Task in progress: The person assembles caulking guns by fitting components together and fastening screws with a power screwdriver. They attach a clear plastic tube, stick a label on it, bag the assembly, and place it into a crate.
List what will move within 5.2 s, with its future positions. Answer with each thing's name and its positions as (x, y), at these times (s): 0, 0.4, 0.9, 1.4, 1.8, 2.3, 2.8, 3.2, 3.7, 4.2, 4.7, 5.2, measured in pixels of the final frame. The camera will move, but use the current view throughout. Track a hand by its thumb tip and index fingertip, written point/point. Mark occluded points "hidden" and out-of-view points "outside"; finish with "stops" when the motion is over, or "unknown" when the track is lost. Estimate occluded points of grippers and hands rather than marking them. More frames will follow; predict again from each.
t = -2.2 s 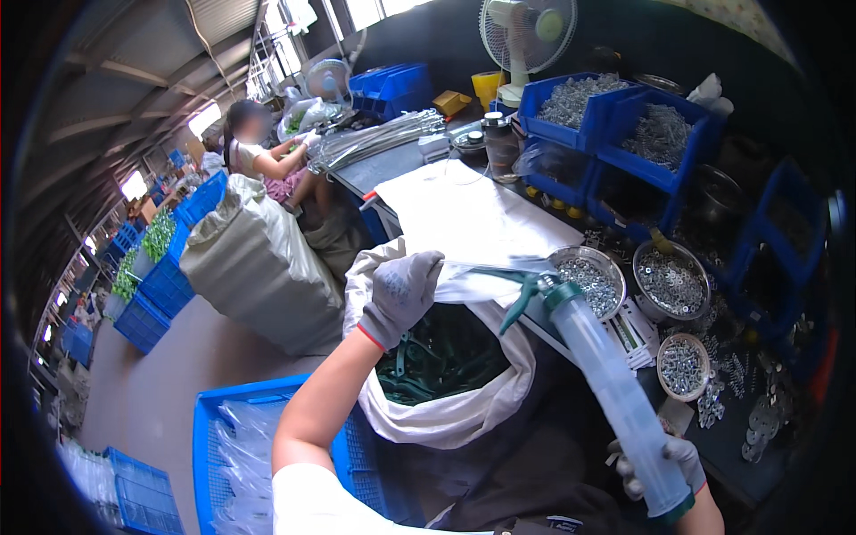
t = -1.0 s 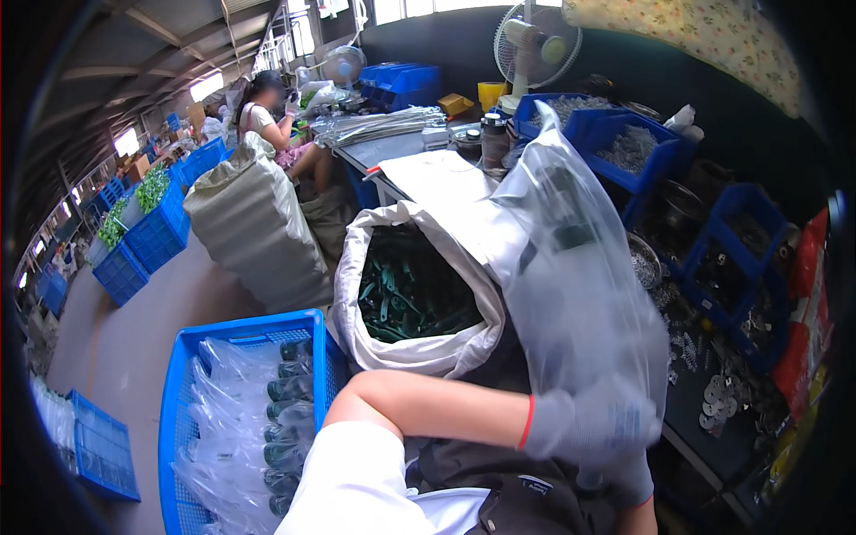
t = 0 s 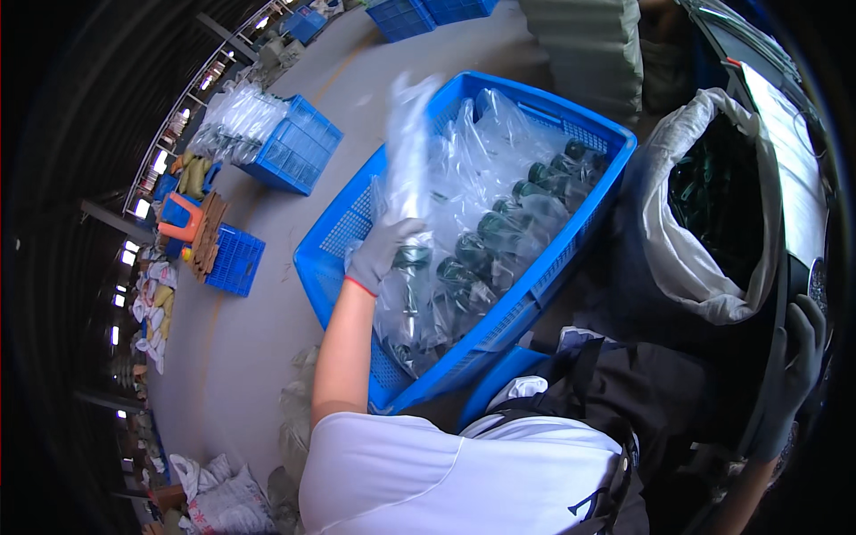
green caulking gun with clear tube: (409, 221) (416, 259) (419, 280) hidden hidden hidden hidden hidden hidden hidden hidden hidden
clear plastic bag: (408, 201) (405, 245) (407, 261) hidden hidden hidden hidden hidden hidden hidden hidden hidden
green caulking gun handle: hidden hidden hidden hidden hidden (670, 173) (732, 158) (755, 195) hidden hidden hidden hidden
left hand: (421, 223)/(427, 210) (415, 260)/(417, 263) (430, 264)/(414, 268) (683, 196)/(679, 154) (697, 176)/(692, 142) (673, 183)/(675, 161) (733, 183)/(736, 155) (753, 220)/(759, 200) unknown
right hand: (787, 336)/(797, 307) (749, 365)/(759, 337) (726, 391)/(741, 361) (724, 494)/(734, 489) (706, 496)/(720, 492) (728, 480)/(742, 479) unknown

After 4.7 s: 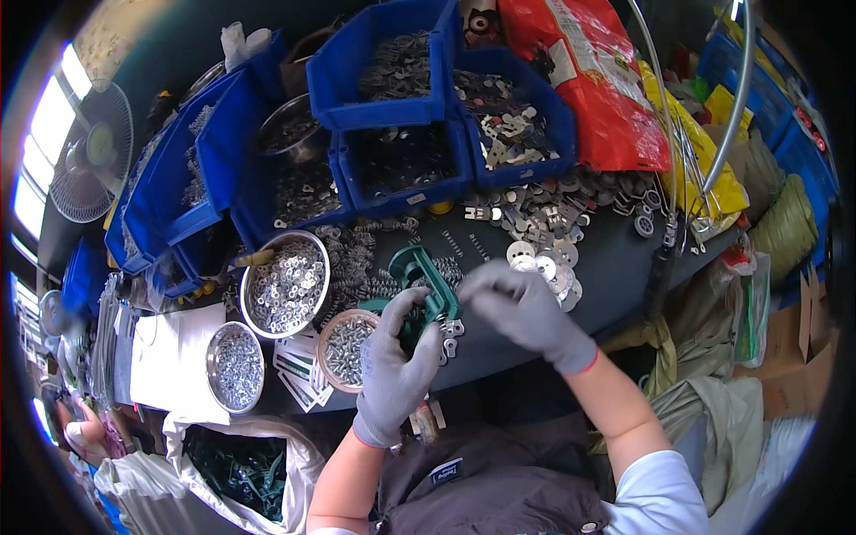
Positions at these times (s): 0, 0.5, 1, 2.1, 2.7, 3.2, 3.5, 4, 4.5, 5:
green caulking gun handle: (423, 288) (410, 252) (393, 272) (315, 346) (460, 349) (509, 343) (466, 317) (331, 350) (293, 334) (292, 326)
metal release lever: hidden (504, 222) (431, 301) (316, 356) (444, 384) (497, 375) (471, 340) (349, 350) (325, 335) (323, 331)
hooked steel rod: hidden hidden hidden hidden (714, 212) (698, 236) (695, 343) (488, 427) (440, 406) (439, 409)
left hand: (430, 325)/(422, 291) (424, 278)/(420, 259) (421, 297)/(402, 271) (318, 390)/(336, 337) (456, 414)/(443, 342) (499, 395)/(488, 337) (476, 360)/(457, 303) (358, 380)/(345, 329) (330, 371)/(296, 328) (326, 352)/(292, 310)
right hand: (476, 286)/(469, 281) (506, 237)/(514, 231) (451, 321)/(446, 314) (452, 347)/(452, 337) (469, 358)/(467, 344) (698, 258)/(682, 250) (700, 299)/(690, 286) (573, 403)/(533, 396) (513, 395)/(477, 372) (481, 379)/(449, 358)

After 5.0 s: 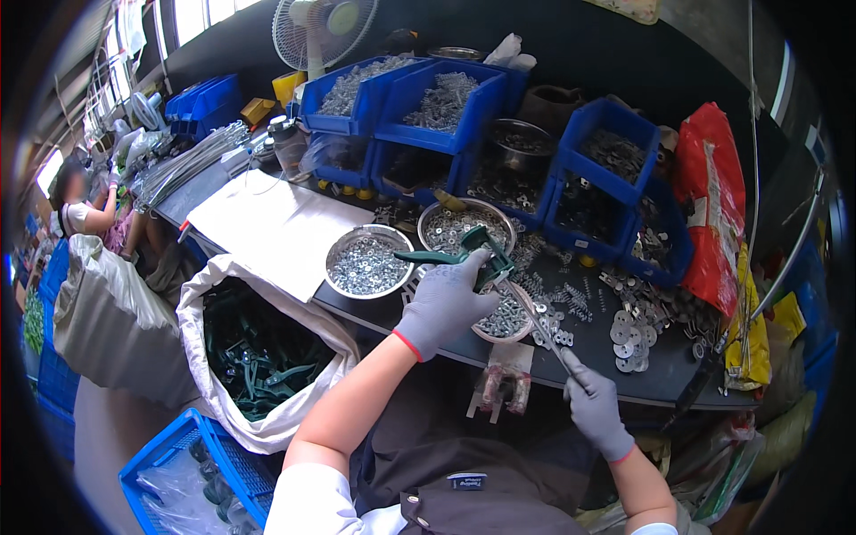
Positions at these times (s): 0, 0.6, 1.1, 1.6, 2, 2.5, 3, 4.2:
green caulking gun handle: (483, 257) (519, 256) (462, 440) (487, 408) (491, 408) (491, 408) (491, 408) (478, 429)
metal release lever: (499, 277) (532, 282) hidden hidden hidden hidden hidden hidden
hooked steel rod: (567, 368) (572, 389) (515, 424) (510, 390) stops
small metal drive plate: hidden hidden hidden hidden (567, 336) (565, 310) (561, 280) hidden
steel coil spring: hidden hidden hidden hidden hidden (573, 315) (554, 285) hidden
round green cap: hidden hidden hidden hidden hidden hidden (594, 486) (511, 388)
left hand: (493, 292)/(479, 249) (532, 332)/(521, 264) (492, 477)/(519, 445) (454, 430)/(468, 422) (568, 335)/(573, 324) (562, 316)/(563, 312) (549, 299)/(557, 278) (508, 425)/(514, 373)
right hand: (577, 378)/(568, 349) (566, 382)/(557, 351) (504, 426)/(510, 428) (575, 436)/(579, 425) (556, 497)/(566, 498) (571, 498)/(573, 496) (606, 478)/(604, 474) (567, 403)/(579, 371)

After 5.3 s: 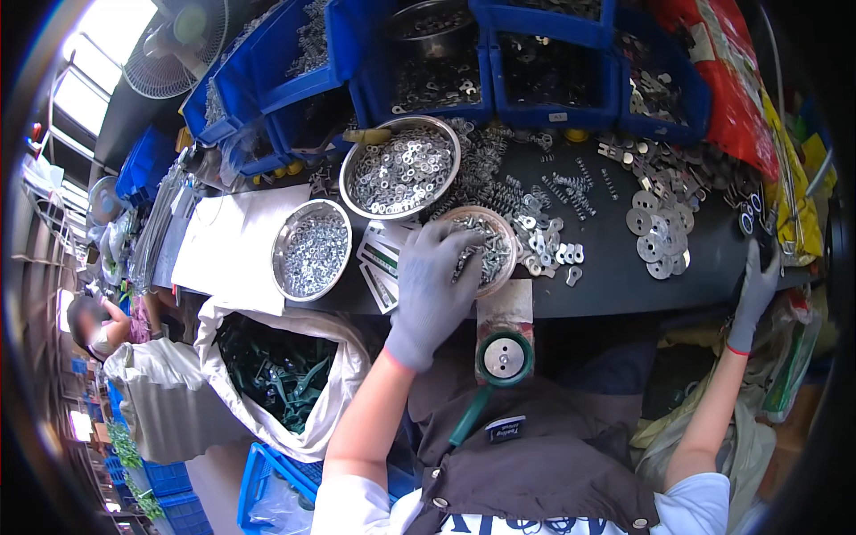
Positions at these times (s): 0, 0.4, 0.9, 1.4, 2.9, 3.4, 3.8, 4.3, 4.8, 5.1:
green caulking gun handle: (487, 389) (487, 389) (487, 389) (487, 389) (506, 373) (506, 372) (495, 378) (476, 395) stops
round green cap: (504, 358) (504, 358) (504, 358) (504, 358) (522, 358) (526, 358) (513, 355) stops
black power screwdriver: (762, 247) (752, 283) (707, 369) (682, 383) (598, 339) (528, 362) (593, 345) (696, 341) (721, 360) (692, 390)
small silver screw: hidden hidden (538, 344) (522, 354) (541, 364) (548, 366) (509, 359) (508, 350) (508, 350) hidden
small silver screw: hidden hidden hidden hidden hidden hidden hidden hidden (450, 270) (496, 351)
left hand: (476, 266)/(473, 241) (478, 242)/(476, 228) (492, 346)/(497, 330) (490, 363)/(497, 348) (506, 415)/(521, 375) (510, 415)/(523, 376) (502, 396)/(510, 373) (482, 248)/(486, 233) (466, 268)/(469, 259) (476, 358)/(481, 348)
right hand: (753, 242)/(774, 237) (727, 288)/(747, 277) (760, 374)/(758, 250) (727, 392)/(731, 254) (589, 358)/(625, 264) (486, 384)/(514, 321) (531, 351)/(549, 253) (674, 337)/(699, 251) (749, 362)/(771, 238) (755, 387)/(755, 233)

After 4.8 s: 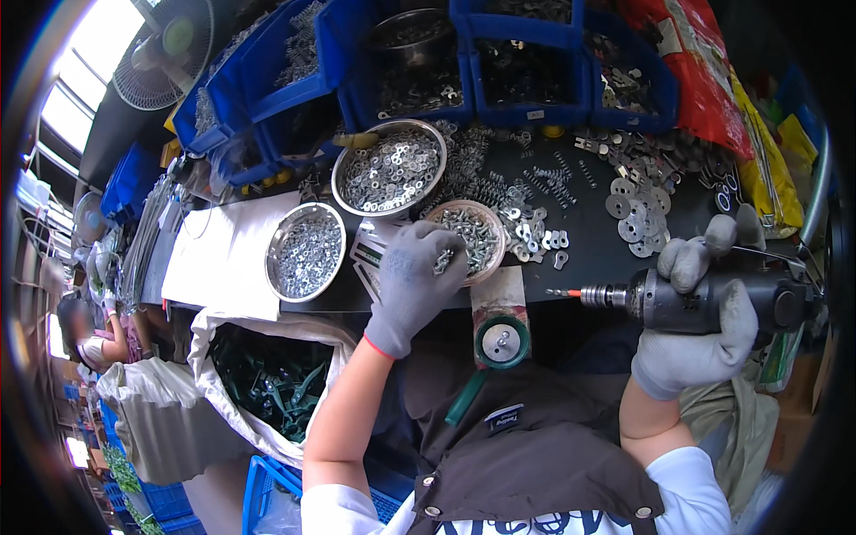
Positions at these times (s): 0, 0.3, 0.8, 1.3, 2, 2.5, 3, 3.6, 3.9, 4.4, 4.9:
green caulking gun handle: (481, 376) (481, 376) (481, 376) (481, 376) (493, 374) (490, 375) (488, 372) (501, 361) (500, 366) (492, 375) (492, 375)
black power screwdriver: (709, 301) (690, 321) (688, 333) (681, 321) (567, 334) (563, 341) (558, 325) (570, 290) (557, 282) (669, 279) (740, 262)
small silver screw: (443, 261) (498, 327) (511, 340) (521, 364) (499, 347) (497, 347) (500, 342) (504, 335) (503, 337) stops
left hand: (458, 258)/(460, 249) (476, 338)/(481, 326) (488, 350)/(493, 342) (487, 381)/(492, 344) (476, 415)/(474, 419) (487, 411)/(476, 421) (475, 401)/(472, 414) (512, 383)/(538, 387) (512, 388)/(533, 398) (458, 340)/(450, 335) (376, 196)/(373, 194)
right hand: (736, 299)/(738, 193) (745, 313)/(720, 186) (734, 340)/(721, 206) (732, 305)/(706, 222) (523, 347)/(536, 268) (495, 341)/(495, 283) (503, 344)/(500, 286) (514, 302)/(518, 236) (497, 310)/(493, 245) (648, 279)/(655, 218) (716, 264)/(734, 257)

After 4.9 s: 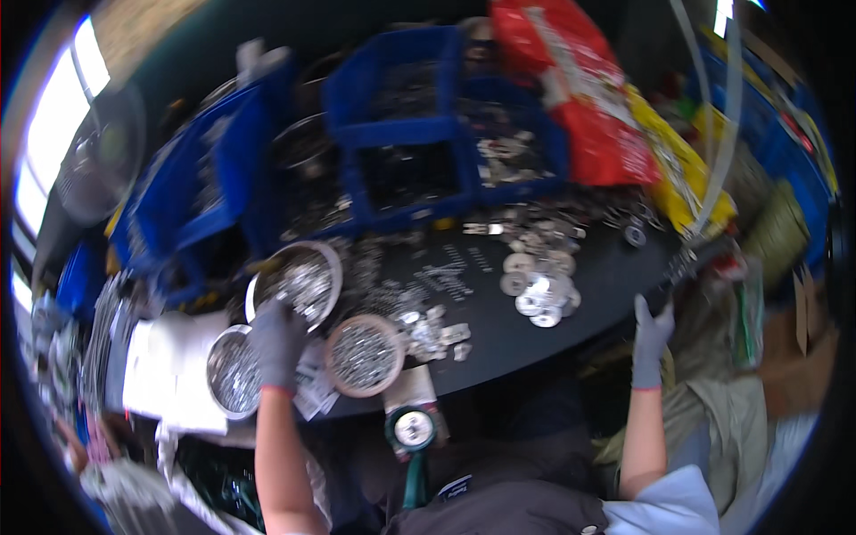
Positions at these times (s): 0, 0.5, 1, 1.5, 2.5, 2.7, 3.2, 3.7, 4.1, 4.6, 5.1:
hooked steel rod: hidden hidden hidden hidden hidden hidden hidden hidden hidden (502, 384) (440, 401)
small metal washer: hidden hidden (332, 345) (416, 424) (413, 431) hidden hidden hidden hidden hidden hidden
gray plastic plunger disc: hidden (619, 223) (616, 246) (608, 271) (427, 416) (416, 426) (427, 425) (419, 436) (435, 438) (616, 282) (348, 261)
small metal nut: hidden hidden hidden hidden (268, 374) (344, 415) (415, 427) (416, 438) (416, 438) (571, 321) (304, 280)
left hand: (292, 314)/(289, 311) (284, 312)/(279, 309) (336, 347)/(335, 346) (412, 423)/(411, 409) (273, 373)/(270, 366) (346, 420)/(343, 410) (402, 448)/(409, 425) (401, 422)/(402, 411) (454, 394)/(453, 385) (453, 414)/(460, 405) (439, 417)/(434, 405)
right hand: (640, 296)/(659, 282) (610, 218)/(637, 200) (612, 248)/(615, 230) (601, 282)/(605, 259) (442, 436)/(424, 399) (425, 442)/(406, 412) (427, 444)/(406, 415) (439, 445)/(425, 414) (429, 471)/(404, 412) (418, 453)/(394, 405) (408, 337)/(393, 325)

